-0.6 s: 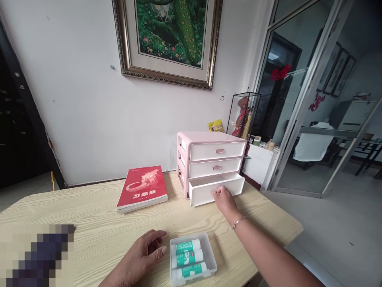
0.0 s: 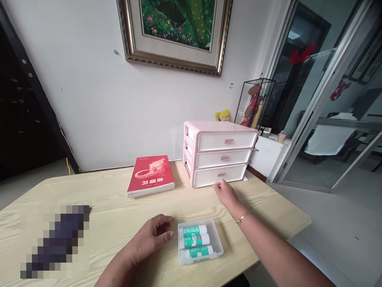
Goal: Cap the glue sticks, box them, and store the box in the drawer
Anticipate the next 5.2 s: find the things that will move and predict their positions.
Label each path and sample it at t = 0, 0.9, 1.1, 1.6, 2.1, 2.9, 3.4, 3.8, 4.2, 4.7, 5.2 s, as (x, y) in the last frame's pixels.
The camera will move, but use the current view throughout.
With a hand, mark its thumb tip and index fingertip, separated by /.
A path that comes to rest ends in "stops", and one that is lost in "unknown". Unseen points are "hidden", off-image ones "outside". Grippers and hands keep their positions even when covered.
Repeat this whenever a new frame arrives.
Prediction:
clear plastic hinged box: (199, 242) (200, 241) (199, 240) (203, 235) (205, 235) (208, 237) (206, 235) (206, 236) (206, 239) (206, 241) (208, 243)
green and white glue stick: (195, 230) (196, 231) (196, 230) (197, 226) (200, 225) (200, 229) (198, 228) (198, 229) (198, 231) (200, 232) (201, 235)
green and white glue stick: (197, 240) (198, 240) (198, 240) (200, 235) (204, 233) (204, 237) (202, 235) (202, 236) (202, 239) (204, 240) (205, 243)
slim green and white glue stick: (199, 252) (199, 251) (200, 251) (204, 243) (207, 241) (209, 245) (207, 243) (207, 245) (207, 247) (208, 247) (210, 250)
left hand: (175, 232)/(176, 224) (188, 260)/(192, 244) (190, 262)/(193, 244) (198, 255)/(195, 228) (202, 253)/(199, 225) (207, 269)/(197, 227) (212, 268)/(197, 225) (210, 267)/(197, 226) (206, 268)/(198, 228) (207, 258)/(198, 228) (205, 257)/(202, 231)
right hand: (215, 185)/(215, 186) (217, 258)/(208, 244) (217, 257)/(208, 243) (219, 239)/(218, 237) (216, 229)/(218, 235) (207, 252)/(206, 260) (205, 255)/(209, 261) (204, 256)/(209, 259) (211, 253)/(213, 262) (226, 259)/(220, 247) (219, 255)/(224, 238)

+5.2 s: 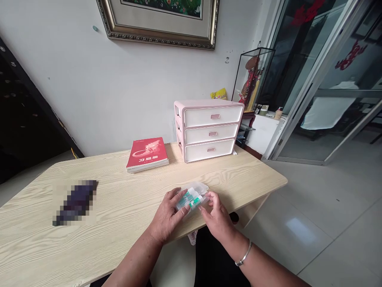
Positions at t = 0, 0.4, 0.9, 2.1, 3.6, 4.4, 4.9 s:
clear plastic hinged box: (192, 199) (189, 204) (185, 207) (182, 210) (182, 212) stops
green and white glue stick: (187, 194) (185, 197) (184, 199) (185, 200) (186, 202) (187, 202) (185, 205)
green and white glue stick: (190, 199) (188, 204) (186, 206) (186, 208) stops
slim green and white glue stick: (194, 203) (191, 212) (188, 214) (188, 216) stops
left hand: (189, 206)/(188, 190) (176, 182)/(178, 182) (175, 185)/(179, 187) (176, 187)/(180, 186) (178, 188)/(180, 191) (178, 188)/(180, 192) (178, 188)/(179, 194)
right hand: (202, 206)/(206, 195) (205, 214)/(198, 205) (198, 202)/(189, 196) (196, 207)/(190, 192) (192, 210)/(192, 197) (201, 209)/(197, 203) (192, 217)/(194, 213)

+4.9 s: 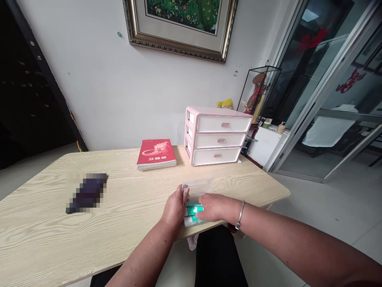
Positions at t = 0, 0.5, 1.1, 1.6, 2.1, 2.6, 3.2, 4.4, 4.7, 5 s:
clear plastic hinged box: (197, 211) (199, 211) (206, 203) (206, 203) (206, 203) (206, 203) (222, 185) stops
green and white glue stick: (193, 206) (200, 197) (200, 199) (181, 201) (176, 201) (175, 192) (158, 168) (159, 159) (163, 161) (165, 164)
green and white glue stick: (195, 210) (202, 202) (190, 216) (172, 216) (170, 217) (174, 215) hidden (159, 172) (161, 176) (162, 181)
slim green and white glue stick: (196, 219) (198, 218) (197, 219) (197, 219) (196, 209) (174, 200) hidden (164, 174) (164, 176) (163, 178)
left hand: (189, 189)/(188, 195) (189, 188)/(190, 191) (185, 204)/(180, 196) (169, 199)/(166, 195) (170, 200)/(168, 196) (173, 193)/(172, 196) (162, 178)/(160, 173) (160, 189)/(164, 173) (162, 184)/(161, 172) (155, 182)/(157, 176)
right hand: (201, 218)/(202, 214) (206, 209)/(205, 207) (183, 229)/(176, 205) (203, 226)/(199, 218) (195, 212)/(198, 207) (176, 209)/(174, 199) (211, 193)/(206, 188) (174, 178)/(169, 175) (176, 178)/(172, 174) (172, 179)/(170, 174)

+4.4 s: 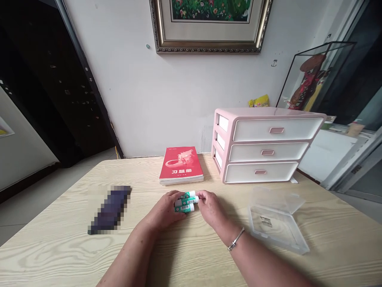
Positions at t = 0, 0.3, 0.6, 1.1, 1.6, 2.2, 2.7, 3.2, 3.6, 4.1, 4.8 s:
green and white glue stick: (186, 203) (192, 206) (195, 213) (195, 213) (195, 213) (195, 213) (195, 213) (195, 213) (195, 213) (199, 201) (203, 206)
green and white glue stick: (184, 209) (187, 215) (195, 231) stops
slim green and white glue stick: (189, 195) (189, 198) (188, 201) (184, 197) (180, 196) (192, 199) (199, 208) (179, 190) (182, 190) (179, 188) (179, 188)
small white glue cap: hidden hidden hidden hidden hidden (200, 207) (207, 198) (212, 191) (211, 197) (210, 200) hidden
left hand: (185, 217)/(189, 195) (187, 211)/(185, 191) (178, 204)/(181, 196) (181, 200)/(180, 198) (182, 188)/(186, 189) (193, 194)/(192, 188) (205, 212)/(202, 215) (179, 192)/(180, 185) (178, 192)/(184, 184) (190, 202)/(192, 198) (201, 204)/(195, 199)
right hand: (201, 201)/(195, 196) (204, 200)/(199, 194) (200, 203)/(197, 196) (185, 225)/(185, 213) (201, 193)/(198, 193) (200, 191)/(195, 199) (203, 196)/(199, 196) (214, 186)/(211, 185) (213, 198)/(209, 193) (213, 202)/(206, 197) (205, 189)/(199, 200)

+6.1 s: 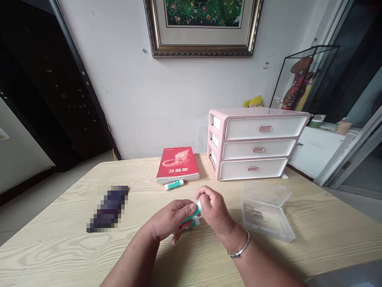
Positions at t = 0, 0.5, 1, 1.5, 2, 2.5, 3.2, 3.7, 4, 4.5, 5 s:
green and white glue stick: (192, 212) (178, 191) stops
green and white glue stick: (189, 224) (189, 224) (189, 224) (188, 220) (187, 194) (194, 203) (194, 217) (183, 202) (180, 203) (182, 198) (179, 194)
small white glue cap: (199, 205) (215, 183) (215, 196) (216, 196) (216, 196) (217, 196) (217, 196) (217, 196) (217, 196) (217, 196) hidden
small white glue cap: hidden hidden hidden hidden (196, 202) hidden hidden (219, 184) (221, 200) (216, 203) (215, 207)
left hand: (193, 205)/(192, 218) (180, 196)/(181, 189) (177, 193)/(181, 185) (191, 229)/(189, 217) (185, 193)/(185, 192) (197, 209)/(196, 205) (195, 210)/(198, 222) (187, 206)/(187, 204) (185, 206)/(185, 203) (184, 201)/(186, 195) (177, 195)/(176, 189)
right hand: (209, 192)/(203, 195) (216, 183)/(215, 178) (219, 198)/(213, 194) (214, 187)/(210, 189) (199, 188)/(194, 197) (197, 190)/(197, 198) (205, 195)/(198, 196) (219, 184)/(218, 179) (223, 202)/(217, 196) (220, 205)/(214, 199) (212, 193)/(212, 192)

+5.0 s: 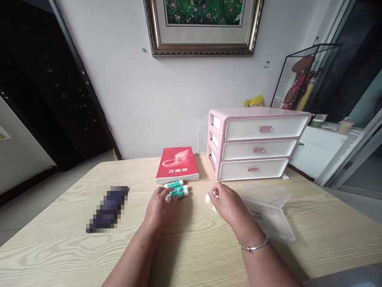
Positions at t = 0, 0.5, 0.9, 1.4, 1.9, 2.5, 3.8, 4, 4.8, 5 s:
left hand: (177, 195)/(176, 190) (169, 183)/(175, 195) (133, 156)/(149, 195) (133, 162)/(143, 198) (135, 166)/(142, 208) (123, 168)/(132, 215) (132, 165)/(142, 208) (133, 164)/(143, 206) (161, 173)/(157, 184) (170, 190)/(171, 189)
right hand: (212, 193)/(212, 192) (189, 191)/(187, 199) (202, 147)/(200, 181) (199, 153)/(197, 184) (204, 159)/(202, 194) (199, 168)/(202, 205) (202, 159)/(202, 196) (202, 158)/(202, 195) (204, 161)/(210, 173) (214, 180)/(213, 182)

